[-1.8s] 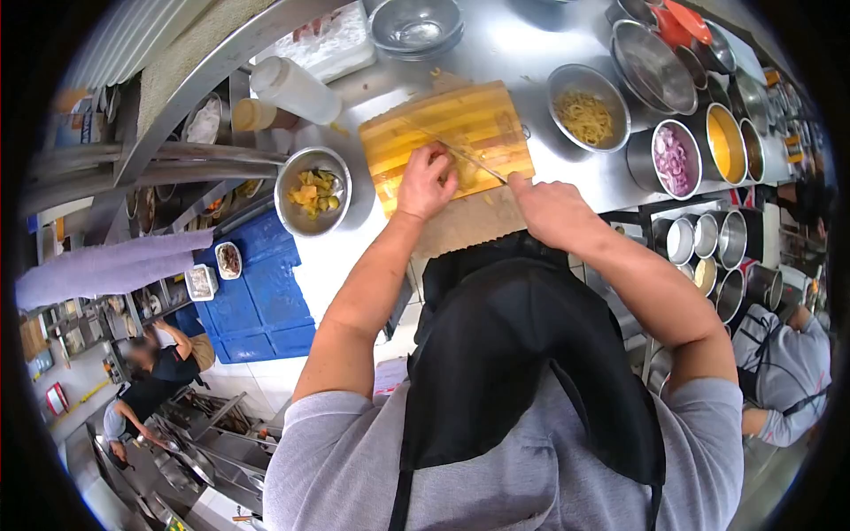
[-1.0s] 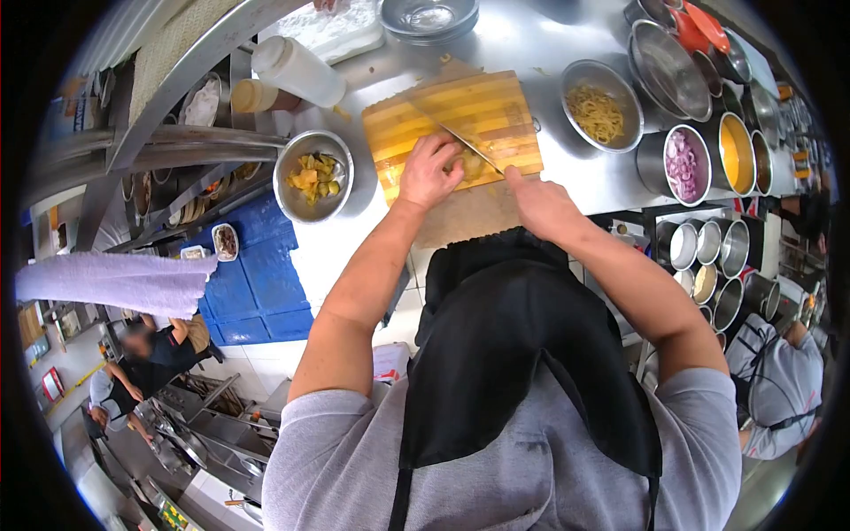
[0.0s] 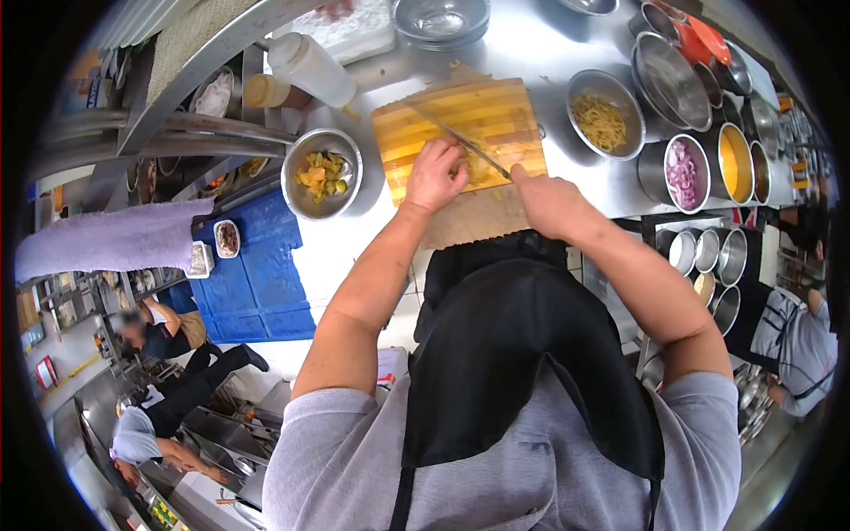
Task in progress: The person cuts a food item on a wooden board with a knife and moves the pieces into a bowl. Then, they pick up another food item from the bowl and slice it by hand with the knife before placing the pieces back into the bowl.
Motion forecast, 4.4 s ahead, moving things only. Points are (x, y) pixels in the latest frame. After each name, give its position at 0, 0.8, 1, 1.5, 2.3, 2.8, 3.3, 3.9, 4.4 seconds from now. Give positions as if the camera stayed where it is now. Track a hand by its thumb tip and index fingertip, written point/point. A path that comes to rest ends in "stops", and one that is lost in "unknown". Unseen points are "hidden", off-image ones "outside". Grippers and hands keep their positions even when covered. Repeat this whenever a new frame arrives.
long knife with yellow handle: (483, 155) (480, 158) (469, 149) (481, 160) (477, 158) (467, 151) (468, 154) (463, 157) (458, 149)
yellow-green vegetable strips: (473, 165) (474, 168) (472, 168) (473, 165) (468, 146) stops
right hand: (533, 197)/(525, 180) (524, 195)/(517, 179) (514, 188)/(506, 170) (533, 194)/(521, 178) (529, 198)/(520, 183) (516, 185)/(507, 167) (517, 185)/(507, 169) (505, 184)/(498, 166) (509, 178)/(499, 166)

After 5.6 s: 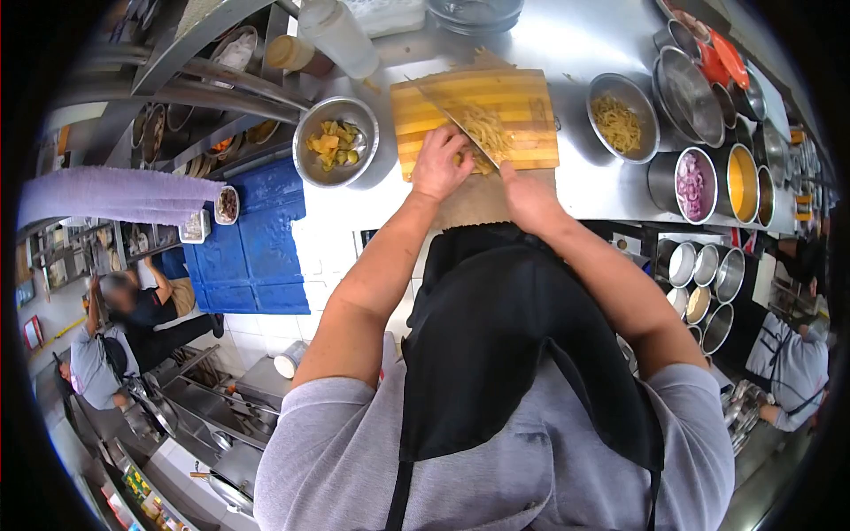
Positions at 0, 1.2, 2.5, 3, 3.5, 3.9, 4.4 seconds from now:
long knife with yellow handle: (479, 149) (481, 141) (479, 148) (482, 148) (477, 153) (468, 131) (474, 148)
right hand: (515, 190)/(509, 174) (525, 182)/(519, 167) (514, 186)/(512, 177) (519, 183)/(514, 171) (509, 197)/(508, 184) (508, 170)/(503, 157) (510, 194)/(506, 181)

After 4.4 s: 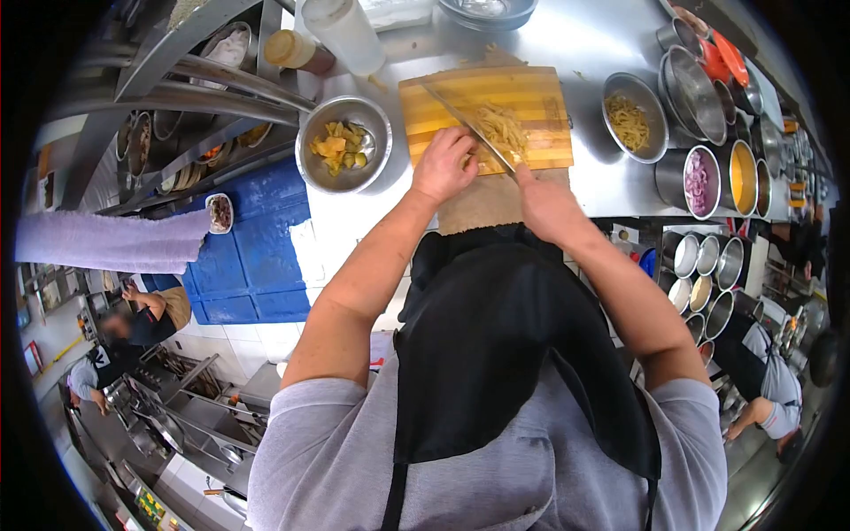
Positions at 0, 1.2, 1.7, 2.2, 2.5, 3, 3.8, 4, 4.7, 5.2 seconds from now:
long knife with yellow handle: (493, 150) (494, 151) (487, 144) (485, 152) (485, 141) (484, 153) (479, 153) (478, 143) stops
right hand: (531, 197)/(526, 183) (530, 188)/(527, 175) (521, 188)/(518, 178) (521, 199)/(517, 185) (527, 179)/(522, 166) (521, 199)/(518, 187) (516, 193)/(512, 184) (516, 183)/(512, 174) stops

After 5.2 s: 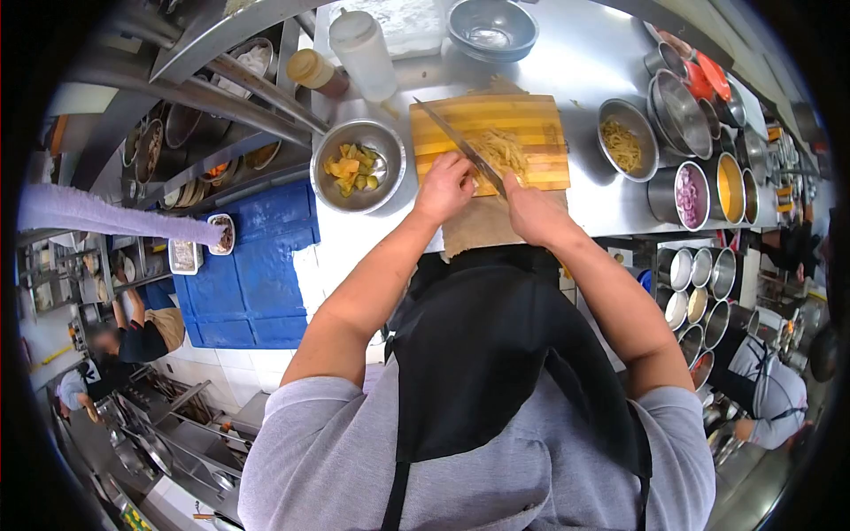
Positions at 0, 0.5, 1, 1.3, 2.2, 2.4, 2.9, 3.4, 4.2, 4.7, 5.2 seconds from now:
long knife with yellow handle: (482, 166) (477, 168) (478, 170) (481, 174) (508, 155) (495, 165) (470, 178) (473, 172) (468, 173) (514, 175) (539, 174)
yellow-green vegetable strips: (499, 153) (497, 155) (497, 155) (498, 157) (485, 164) (498, 153) (494, 158) (494, 158) (494, 158) (484, 163) (498, 163)
left hand: (466, 177)/(472, 170) (464, 177)/(469, 172) (464, 173)/(465, 171) (463, 174)/(464, 171) (453, 183)/(456, 169) (456, 179)/(462, 168) (449, 178)/(450, 165) (446, 181)/(446, 163) (432, 209)/(438, 193) (468, 210)/(473, 177) (509, 189)/(488, 138)
right hand: (518, 200)/(518, 193) (511, 208)/(509, 197) (513, 209)/(511, 200) (511, 216)/(509, 201) (528, 194)/(531, 183) (517, 204)/(522, 191) (499, 211)/(496, 201) (495, 211)/(495, 201) (491, 212)/(492, 202) (518, 217)/(519, 196) (550, 216)/(547, 190)

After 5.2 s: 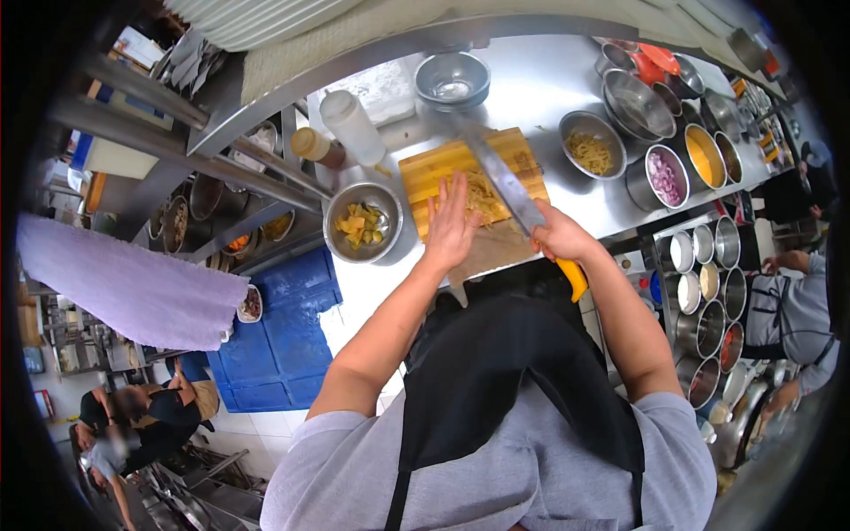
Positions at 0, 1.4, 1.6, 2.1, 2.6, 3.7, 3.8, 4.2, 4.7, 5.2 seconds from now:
long knife with yellow handle: (514, 196) (584, 251) (575, 258) (611, 268) (661, 257) (527, 203) (519, 219) (561, 203) (575, 224) (521, 229)
yellow-green vegetable strips: (479, 196) (489, 202) (493, 191) (469, 155) (585, 152) stops
left hand: (489, 214)/(464, 176) (487, 224)/(504, 187) (489, 205)/(504, 178) (480, 159)/(473, 142) (592, 148)/(584, 133) (436, 198)/(418, 182) (437, 204)/(420, 188) (518, 232)/(521, 220) (469, 192)/(465, 182) (474, 183)/(455, 174)
right hand: (531, 230)/(525, 208) (601, 301)/(604, 270) (581, 311)/(585, 285) (609, 319)/(611, 296) (665, 317)/(664, 294) (571, 240)/(552, 211) (561, 250)/(540, 221) (592, 238)/(580, 209) (600, 244)/(591, 240) (548, 257)/(539, 250)

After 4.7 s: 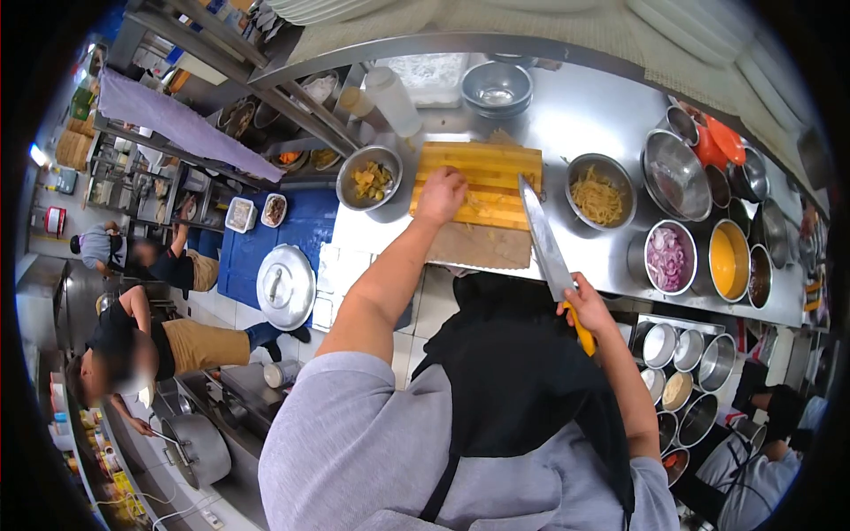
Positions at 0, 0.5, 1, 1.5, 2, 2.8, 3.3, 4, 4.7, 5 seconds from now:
long knife with yellow handle: (550, 259) (498, 241) (487, 246) (646, 311) (612, 378) outside outside outside outside (556, 480)
golden fried food piece: outside outside outside outside outside outside outside outside (641, 508) (555, 301)
left hand: (462, 188)/(464, 179) (475, 184)/(463, 169) (476, 179)/(471, 170) (608, 158)/(602, 157) (613, 161)/(614, 154) outside outside outside outside (556, 328)/(562, 294)
right hand: (565, 289)/(560, 282) (509, 276)/(507, 267) (492, 269)/(491, 258) (641, 356)/(642, 342) (579, 418)/(594, 400) outside (356, 528)/(367, 530) outside outside (503, 499)/(526, 486)

